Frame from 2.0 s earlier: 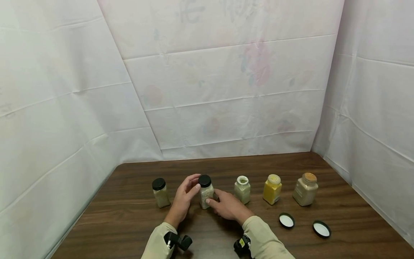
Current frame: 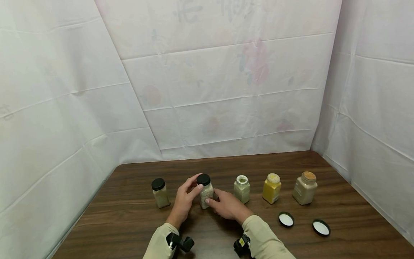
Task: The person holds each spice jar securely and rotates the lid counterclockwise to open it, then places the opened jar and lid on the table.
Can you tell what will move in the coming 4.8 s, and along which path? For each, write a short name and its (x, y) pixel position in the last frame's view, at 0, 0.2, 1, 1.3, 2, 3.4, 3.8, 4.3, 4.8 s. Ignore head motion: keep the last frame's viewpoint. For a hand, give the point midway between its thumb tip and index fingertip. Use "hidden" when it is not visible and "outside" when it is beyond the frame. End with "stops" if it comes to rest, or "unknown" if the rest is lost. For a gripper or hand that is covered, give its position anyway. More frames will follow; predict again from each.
black lid of the off-white spice jar: (204, 179) (203, 178) (194, 177) (194, 180) (190, 191) (208, 203) (211, 205) (212, 210) (213, 221)
left hand: (196, 180) (195, 179) (185, 178) (186, 181) (184, 191) (205, 203) (208, 206) (210, 211) (210, 222)

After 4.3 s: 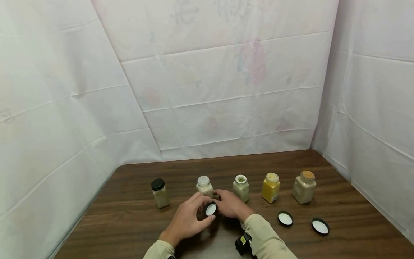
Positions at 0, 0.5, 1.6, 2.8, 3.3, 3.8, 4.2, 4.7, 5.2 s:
black lid of the off-white spice jar: (210, 209) (212, 221) (213, 227) (213, 227) (213, 227) hidden hidden hidden hidden
left hand: (208, 211) (209, 222) (205, 218) (178, 201) (167, 197) (155, 194) (146, 196) (143, 193) (149, 193)
right hand: (205, 197) (206, 199) (207, 205) (187, 215) (177, 218) (174, 219) (172, 216) (164, 202) (164, 198)

